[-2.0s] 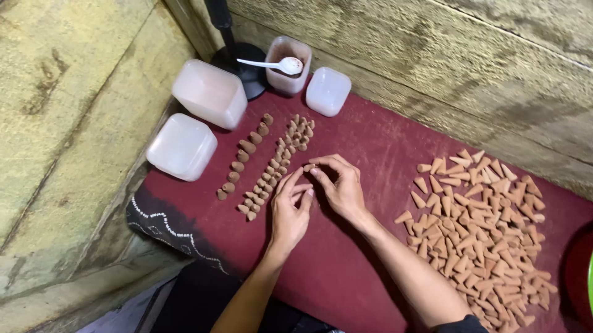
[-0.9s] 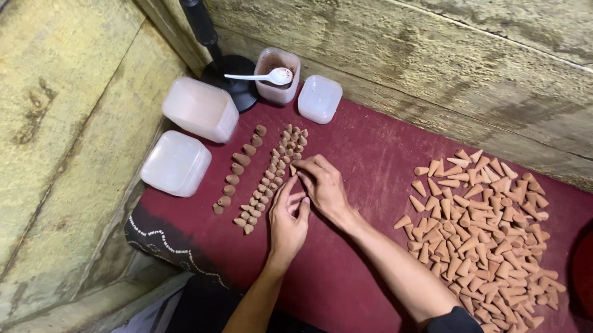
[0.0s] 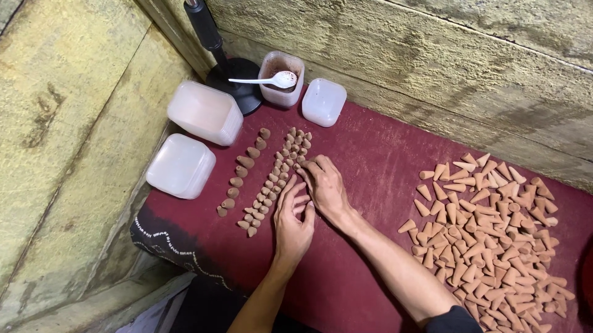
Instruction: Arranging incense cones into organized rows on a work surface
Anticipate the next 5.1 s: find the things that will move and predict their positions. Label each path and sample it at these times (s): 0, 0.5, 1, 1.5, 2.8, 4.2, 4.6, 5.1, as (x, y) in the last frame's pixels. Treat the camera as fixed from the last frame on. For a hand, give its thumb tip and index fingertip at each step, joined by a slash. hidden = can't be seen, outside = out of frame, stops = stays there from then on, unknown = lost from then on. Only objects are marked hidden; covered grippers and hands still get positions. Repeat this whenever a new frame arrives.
pale tan incense cone: (517, 175) (517, 175) (517, 175) (517, 175) (517, 175) (517, 175) (505, 176) (534, 196)
left hand: (310, 206)/(304, 185) (307, 205)/(297, 179) (305, 204)/(292, 178) (307, 205)/(288, 176) (306, 207)/(295, 180) (491, 201)/(501, 191) (504, 192)/(513, 181) (531, 204)/(537, 191)
right hand: (300, 172)/(301, 169) (306, 176)/(305, 170) (304, 183)/(301, 173) (307, 180)/(303, 174) (299, 172)/(303, 167) (529, 195)/(536, 187) (500, 184)/(498, 177) (534, 214)/(537, 196)

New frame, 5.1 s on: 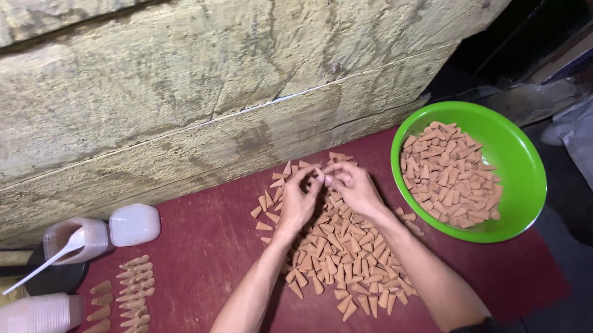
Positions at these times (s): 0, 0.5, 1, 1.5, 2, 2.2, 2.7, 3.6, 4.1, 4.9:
pale tan incense cone: (321, 174) (277, 236) (194, 299) (146, 310) (141, 303) (140, 304) (138, 304) (138, 303) hidden hidden
left hand: (321, 182)/(320, 169) (282, 243)/(278, 229) (198, 305)/(192, 293) (167, 327)/(147, 313) (168, 330)/(145, 308) (165, 330)/(142, 308) (166, 330)/(144, 305) (174, 324)/(152, 304) (178, 322)/(153, 310) (265, 219)/(262, 209)
right hand: (331, 185)/(324, 171) (287, 246)/(280, 233) (198, 304)/(190, 293) (149, 309)/(143, 305) (148, 304)/(142, 301) (148, 304)/(143, 301) (149, 302)/(145, 301) (152, 298)/(145, 300) (154, 301)/(145, 303) (297, 195)/(292, 188)

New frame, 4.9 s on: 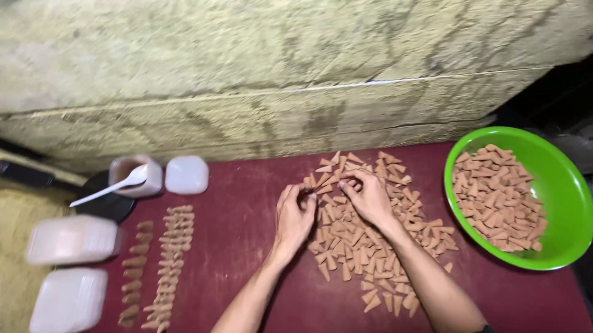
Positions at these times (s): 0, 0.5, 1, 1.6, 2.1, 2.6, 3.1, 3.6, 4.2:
small brown incense cone: hidden (326, 171) (327, 175) (287, 235) (220, 272) (183, 263) (188, 257) (186, 258) hidden
left hand: (313, 197)/(311, 188) (318, 178)/(317, 175) (326, 179)/(327, 170) (284, 243)/(285, 232) (222, 282)/(212, 264) (200, 289)/(185, 269) (200, 285)/(185, 265) (199, 286)/(183, 266) (205, 283)/(186, 266)
right hand: (344, 183)/(341, 175) (333, 173)/(330, 170) (335, 182)/(330, 173) (287, 240)/(283, 231) (222, 274)/(221, 262) (188, 265)/(181, 261) (190, 260)/(188, 258) (188, 263)/(189, 251) (189, 262)/(190, 253)

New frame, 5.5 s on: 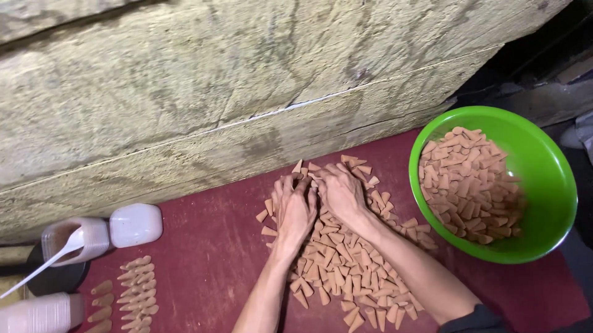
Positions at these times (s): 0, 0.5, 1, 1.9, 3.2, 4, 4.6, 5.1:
small brown incense cone: (315, 178) (311, 180) (289, 248) outside (148, 331) hidden hidden hidden
left hand: (313, 194)/(311, 185) (304, 193)/(301, 178) (286, 256)/(288, 248) outside outside (258, 268)/(250, 253) (299, 181)/(294, 171) (297, 193)/(300, 185)
right hand: (321, 183)/(318, 180) (316, 194)/(312, 183) (295, 257)/(292, 242) outside outside/(154, 321) (263, 254)/(259, 247) (304, 175)/(303, 168) (304, 190)/(307, 172)

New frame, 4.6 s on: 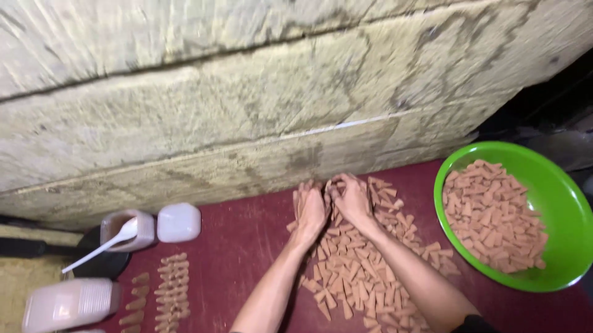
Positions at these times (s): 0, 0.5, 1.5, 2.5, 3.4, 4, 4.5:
small brown incense cone: hidden (330, 194) outside (177, 328) stops
left hand: (326, 195)/(322, 186) (325, 203)/(328, 196) outside outside outside/(178, 332) outside (257, 309)/(253, 299)
right hand: (331, 189)/(330, 183) (333, 200)/(336, 185) outside/(254, 332) outside/(171, 331) (179, 331)/(178, 325) outside/(175, 329) (273, 299)/(272, 293)

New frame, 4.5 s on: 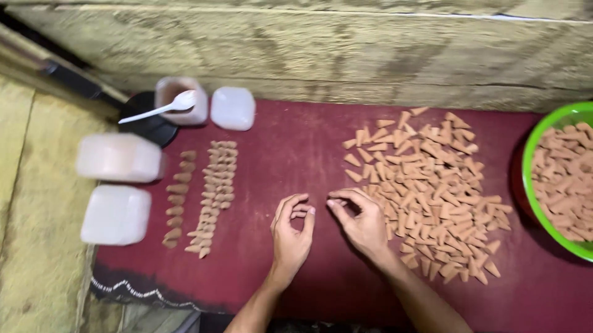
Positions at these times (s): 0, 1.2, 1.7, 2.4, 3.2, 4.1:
small brown incense cone: hidden (405, 130) (411, 164) (303, 234) (215, 232) (217, 215)
left hand: (309, 209)/(307, 197) (398, 145)/(401, 137) (404, 170)/(409, 160) (303, 238)/(302, 229) (223, 245)/(218, 231) (233, 237)/(217, 220)
right hand: (330, 202)/(329, 197) (401, 143)/(402, 135) (409, 175)/(408, 158) (307, 238)/(305, 232) (225, 234)/(218, 226) (227, 221)/(226, 211)

